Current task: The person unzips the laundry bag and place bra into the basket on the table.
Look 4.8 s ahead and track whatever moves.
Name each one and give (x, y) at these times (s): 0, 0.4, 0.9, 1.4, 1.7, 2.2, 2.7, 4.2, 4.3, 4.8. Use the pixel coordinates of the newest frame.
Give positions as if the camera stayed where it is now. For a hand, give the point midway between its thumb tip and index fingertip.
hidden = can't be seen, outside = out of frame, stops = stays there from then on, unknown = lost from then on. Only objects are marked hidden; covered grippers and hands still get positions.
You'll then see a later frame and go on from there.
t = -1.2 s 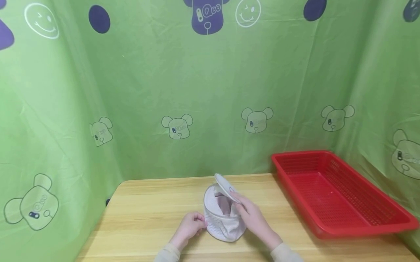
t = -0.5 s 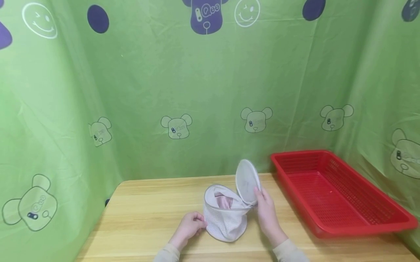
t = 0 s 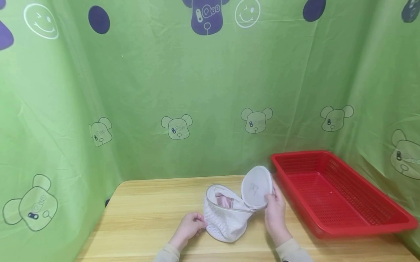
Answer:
right hand: (278, 186) (285, 193) (290, 201) (290, 199) (285, 198) (282, 193) (280, 188) (228, 198) stops

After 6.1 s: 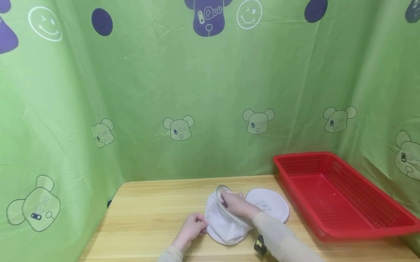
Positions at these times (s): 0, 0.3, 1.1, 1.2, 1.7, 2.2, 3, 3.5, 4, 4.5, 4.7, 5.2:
pink satin bra: (224, 203) (225, 203) (231, 207) (231, 207) (234, 200) (231, 191) (239, 173) (246, 162) (255, 155) (266, 151) (272, 149) (290, 148)
right hand: (232, 202) (231, 202) (237, 203) (238, 201) (242, 192) (240, 180) (252, 161) (258, 150) (266, 143) (279, 139) (286, 137) (305, 136)

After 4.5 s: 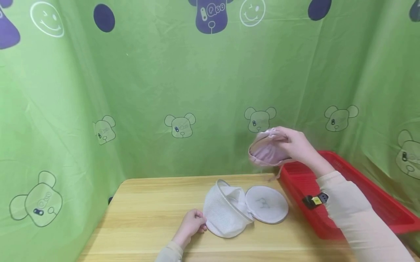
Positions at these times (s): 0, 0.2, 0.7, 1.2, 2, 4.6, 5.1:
pink satin bra: (268, 149) (274, 147) (291, 146) (306, 150) (314, 163) hidden (318, 190)
right hand: (280, 137) (287, 135) (306, 134) (321, 138) (328, 154) unknown

